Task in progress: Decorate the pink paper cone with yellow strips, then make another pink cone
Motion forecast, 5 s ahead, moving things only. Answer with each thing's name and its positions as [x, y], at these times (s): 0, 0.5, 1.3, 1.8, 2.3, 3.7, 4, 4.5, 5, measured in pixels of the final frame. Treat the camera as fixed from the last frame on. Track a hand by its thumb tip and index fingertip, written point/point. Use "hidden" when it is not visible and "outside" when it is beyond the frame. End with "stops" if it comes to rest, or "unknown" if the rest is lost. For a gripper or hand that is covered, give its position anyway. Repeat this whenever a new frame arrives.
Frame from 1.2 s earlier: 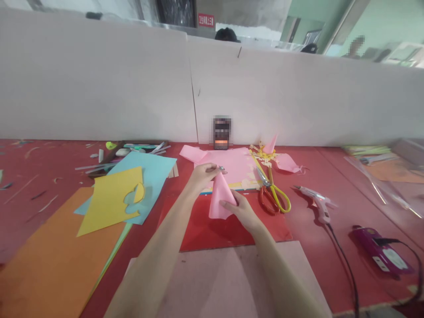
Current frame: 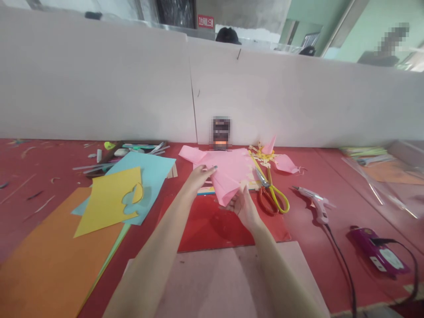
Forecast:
pink paper piece rolled into a cone: [224, 185] [222, 187] [224, 183] [221, 185] [218, 186] [230, 161] [250, 177] [237, 181] [231, 179]
left hand: [219, 167]/[214, 169] [223, 168]/[218, 170] [222, 169]/[214, 178] [217, 162]/[217, 170] [209, 158]/[211, 163] [222, 164]/[220, 163] [239, 186]/[236, 186] [224, 196]/[227, 207] [229, 202]/[229, 203]
right hand: [247, 185]/[226, 185] [231, 194]/[229, 194] [235, 190]/[233, 194] [233, 192]/[230, 195] [230, 193]/[227, 196] [245, 185]/[245, 179] [244, 184]/[240, 178] [233, 188]/[228, 189] [227, 192]/[224, 190]

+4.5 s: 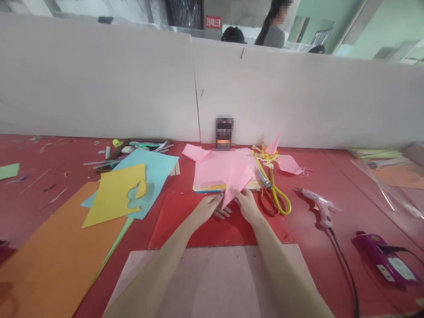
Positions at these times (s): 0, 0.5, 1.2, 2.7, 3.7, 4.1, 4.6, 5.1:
pink paper piece rolled into a cone: [237, 180] [232, 178] [234, 179] [229, 179] [230, 179] [229, 182] [229, 188] [227, 193]
left hand: [224, 195]/[227, 205] [228, 200]/[229, 201] [223, 195]/[229, 200] [229, 205]/[230, 199] [228, 198]/[227, 205] stops

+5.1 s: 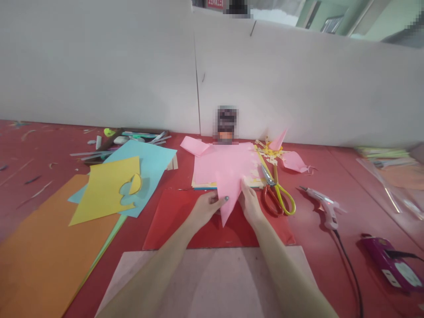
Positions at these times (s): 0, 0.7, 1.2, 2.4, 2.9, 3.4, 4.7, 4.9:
pink paper piece rolled into a cone: [229, 191] [224, 196] [222, 197] [221, 196] [220, 199] stops
left hand: [229, 199]/[230, 195] [222, 194]/[222, 188] [221, 195]/[220, 191] [218, 192]/[217, 194] [216, 187]/[215, 191] [214, 187]/[204, 200] [217, 191]/[217, 187] [218, 191]/[218, 188]
right hand: [242, 182]/[233, 184] [236, 186]/[230, 185] [234, 187]/[228, 183] [236, 186]/[231, 191] [234, 187]/[233, 195] [234, 187]/[232, 195] [234, 187]/[227, 186] [235, 187]/[228, 191]

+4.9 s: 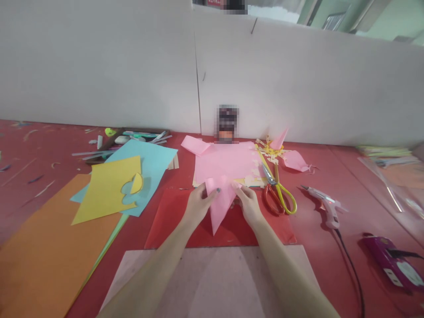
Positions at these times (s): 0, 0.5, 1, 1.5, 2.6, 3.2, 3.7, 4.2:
pink paper piece rolled into a cone: [221, 201] [221, 203] [224, 209] [223, 210] [211, 189] [211, 187] [212, 188] [206, 181]
right hand: [235, 186]/[229, 190] [234, 189]/[228, 187] [232, 190]/[229, 190] [231, 190]/[229, 191] [235, 189]/[233, 189] [235, 188]/[232, 189] [236, 188]/[232, 189] [272, 186]/[272, 181]

